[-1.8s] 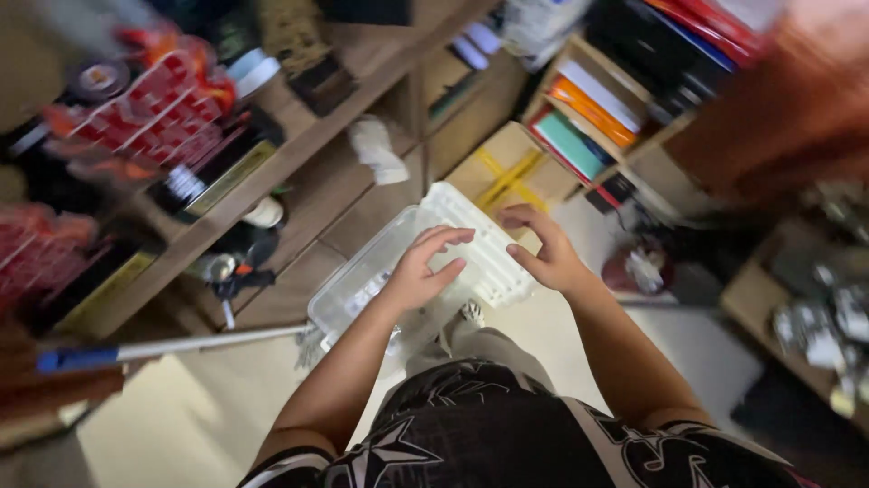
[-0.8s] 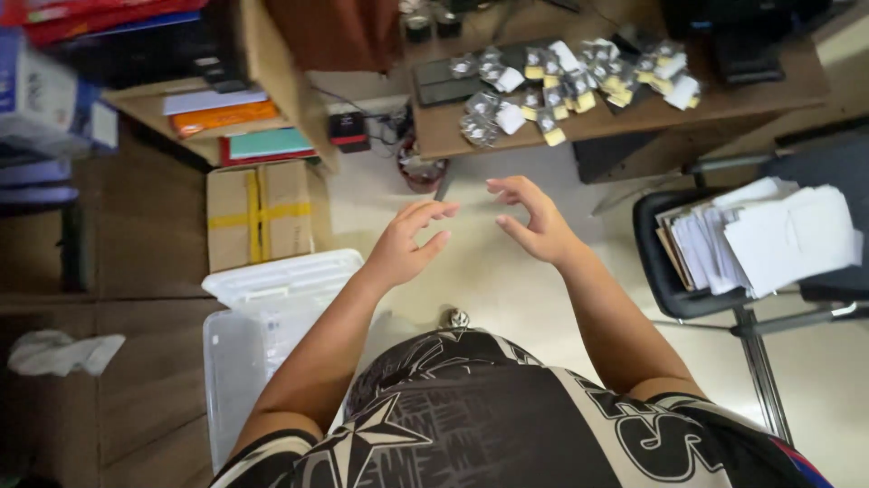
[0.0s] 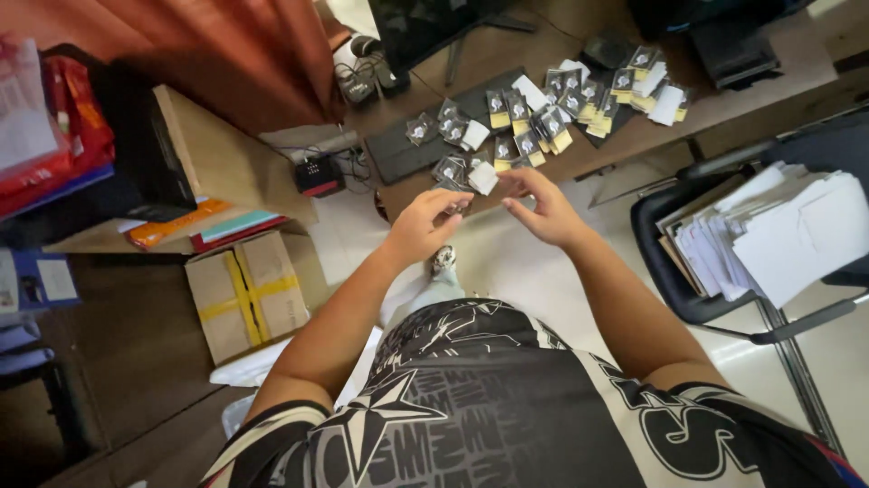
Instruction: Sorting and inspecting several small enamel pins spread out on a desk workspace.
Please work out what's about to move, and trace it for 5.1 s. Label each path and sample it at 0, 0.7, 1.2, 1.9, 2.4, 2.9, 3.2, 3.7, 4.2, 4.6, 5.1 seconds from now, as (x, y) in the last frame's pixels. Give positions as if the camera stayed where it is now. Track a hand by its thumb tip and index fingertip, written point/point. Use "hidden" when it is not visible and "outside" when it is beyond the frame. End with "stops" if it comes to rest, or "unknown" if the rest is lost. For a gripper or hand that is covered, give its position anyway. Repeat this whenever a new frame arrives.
stack of black pin cards: hidden hidden hidden hidden (520, 112) (510, 70) (510, 51) (508, 64) (501, 66) stops
black pin card in sleeve: hidden hidden hidden hidden hidden hidden hidden hidden hidden (543, 53) (503, 45)
left hand: (458, 221)/(469, 197) (514, 149)/(512, 133) (506, 148)/(490, 145) (521, 147)/(510, 146) (513, 139)/(501, 131) (510, 78)/(503, 66) (512, 50)/(506, 51) (509, 65)/(502, 56) (505, 67)/(497, 41) (472, 63)/(492, 38) (471, 63)/(490, 40)
right hand: (505, 203)/(501, 174) (554, 116)/(550, 104) (516, 124)/(520, 107) (534, 127)/(527, 109) (532, 112)/(534, 100) (526, 64)/(525, 57) (517, 28)/(515, 12) (554, 108)/(545, 81) (552, 91)/(554, 81) (553, 40)/(554, 33) (517, 27)/(513, 13)

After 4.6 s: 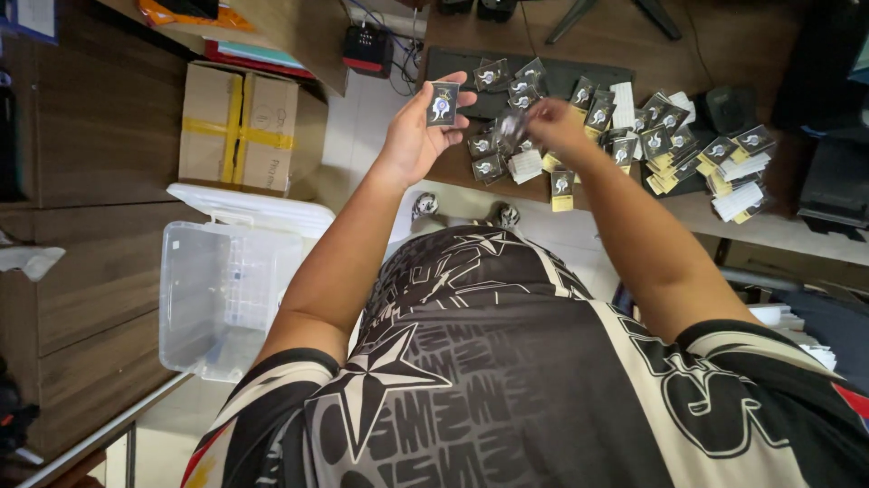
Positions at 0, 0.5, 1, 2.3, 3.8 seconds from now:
stack of black pin cards: (441, 104) (446, 109) (440, 96) (437, 114) (431, 123)
black pin card in sleeve: (509, 129) (463, 90) hidden hidden hidden
black pin card in sleeve: hidden hidden hidden (500, 144) (456, 128)
left hand: (426, 84)/(460, 77) (426, 84)/(459, 77) (443, 93)/(456, 74) (445, 103)/(444, 83) (413, 94)/(443, 94)
right hand: (523, 124)/(527, 120) (485, 84)/(489, 69) (451, 128)/(440, 60) (504, 156)/(511, 130) (466, 124)/(471, 106)

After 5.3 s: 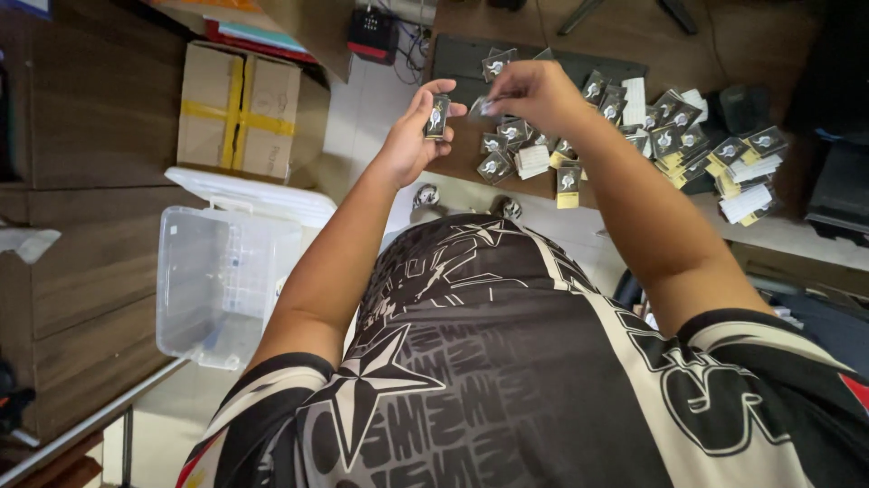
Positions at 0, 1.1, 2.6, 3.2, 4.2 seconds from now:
stack of black pin cards: (436, 117) (497, 98) (466, 106) (475, 89) (489, 115)
left hand: (424, 91)/(450, 86) (474, 69)/(516, 82) (451, 86)/(485, 87) (455, 67)/(497, 69) (452, 75)/(508, 99)
right hand: (491, 112)/(495, 101) (495, 139)/(487, 51) (506, 158)/(522, 145) (531, 76)/(539, 70) (490, 151)/(470, 83)

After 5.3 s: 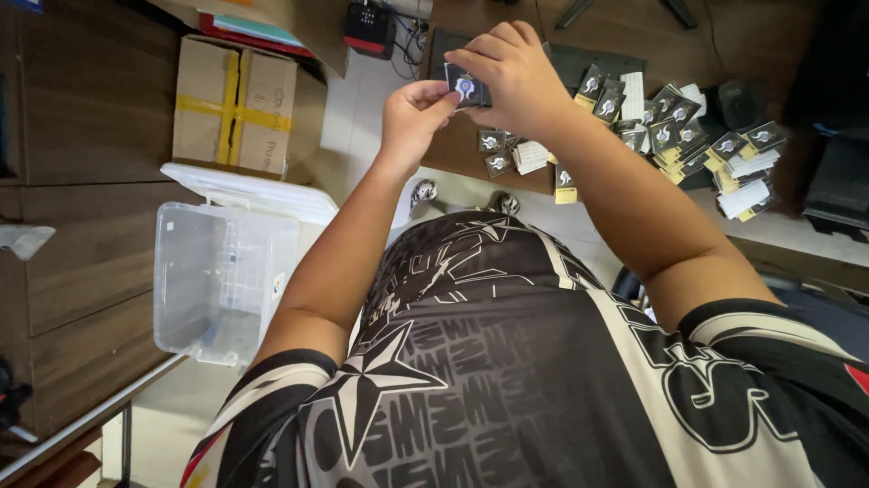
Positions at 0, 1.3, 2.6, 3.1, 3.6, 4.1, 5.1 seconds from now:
stack of black pin cards: (466, 87) (448, 112) (413, 106) stops
stack of black pin cards: hidden hidden (492, 92) (491, 95) (502, 78) (446, 66) (451, 54)
left hand: (456, 95)/(453, 90) (442, 142)/(438, 135) (447, 142)/(440, 127) (482, 113)/(480, 93) (485, 70)/(496, 70) (440, 70)/(457, 61) (444, 55)/(459, 49)
right hand: (474, 111)/(452, 61) (455, 133)/(463, 130) (484, 111)/(485, 99) (498, 105)/(499, 92) (515, 63)/(515, 52) (485, 126)/(487, 113) (501, 48)/(508, 38)

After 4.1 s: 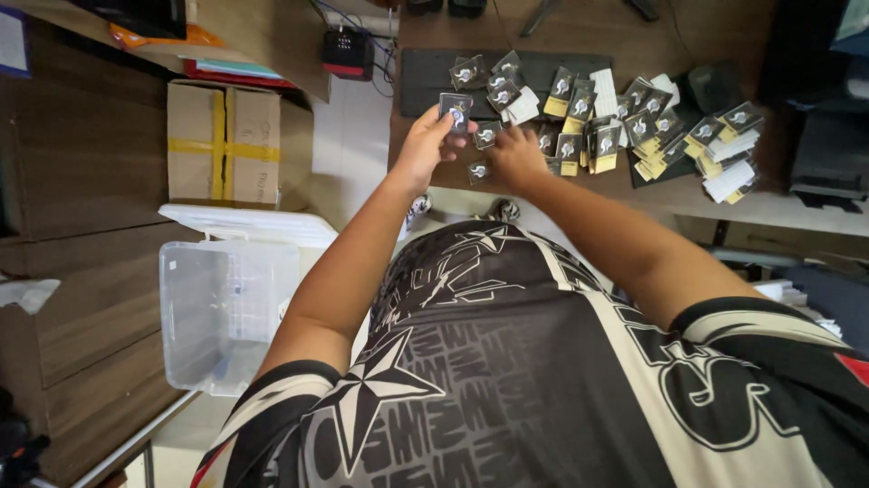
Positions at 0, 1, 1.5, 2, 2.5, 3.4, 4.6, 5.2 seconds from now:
stack of black pin cards: (455, 113) (460, 102) (486, 120) (490, 116) (474, 118) (469, 130) (507, 124) (474, 126)
left hand: (449, 116)/(466, 109) (453, 103)/(468, 98) (469, 104)/(494, 111) (463, 98)/(499, 109) (454, 98)/(496, 113) (459, 116)/(489, 123) (485, 100)/(522, 115) (453, 105)/(495, 121)
right hand: (490, 167)/(492, 155) (508, 101)/(514, 92) (485, 107)/(470, 86) (492, 143)/(482, 81) (522, 118)/(521, 115) (527, 132)/(539, 129) (507, 153)/(500, 88) (555, 103)/(555, 91)

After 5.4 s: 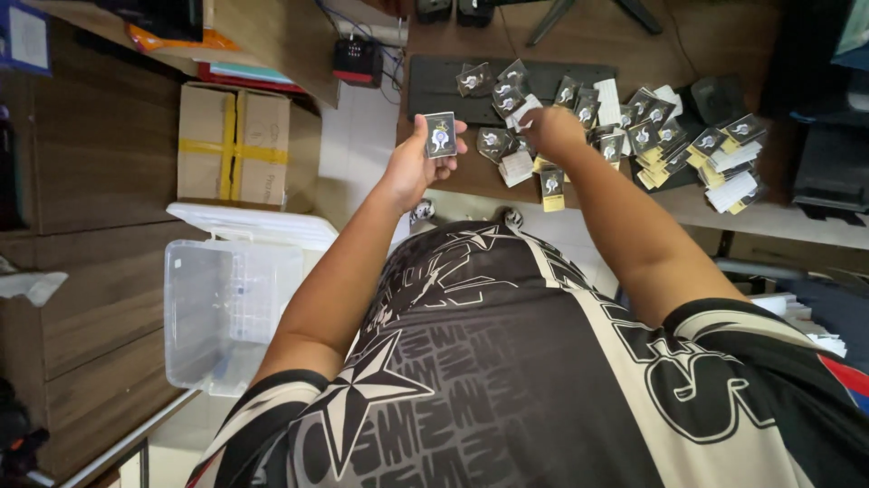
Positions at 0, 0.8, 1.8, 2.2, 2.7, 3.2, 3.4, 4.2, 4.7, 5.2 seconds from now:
stack of black pin cards: (440, 134) (442, 137) (437, 122) (459, 116) (477, 127) (481, 123) (483, 125) (487, 116) (481, 109) (474, 114)
black pin cards in clear sleeves: (494, 142) (494, 142) (502, 78) (498, 90) (503, 105) (499, 104) (496, 114) hidden hidden hidden
left hand: (418, 116)/(461, 128) (424, 117)/(465, 131) (415, 105)/(457, 114) (427, 84)/(481, 110) (463, 105)/(493, 115) (468, 99)/(499, 113) (472, 103)/(505, 113) (463, 93)/(500, 113) (459, 92)/(499, 100) (437, 81)/(496, 89)
right hand: (523, 136)/(524, 125) (511, 148)/(525, 139) (516, 86)/(523, 88) (513, 91)/(526, 93) (510, 100)/(518, 93) (510, 87)/(510, 77) (504, 93)/(501, 81) (499, 84)/(499, 73) (485, 153)/(469, 68) (489, 158)/(459, 82)

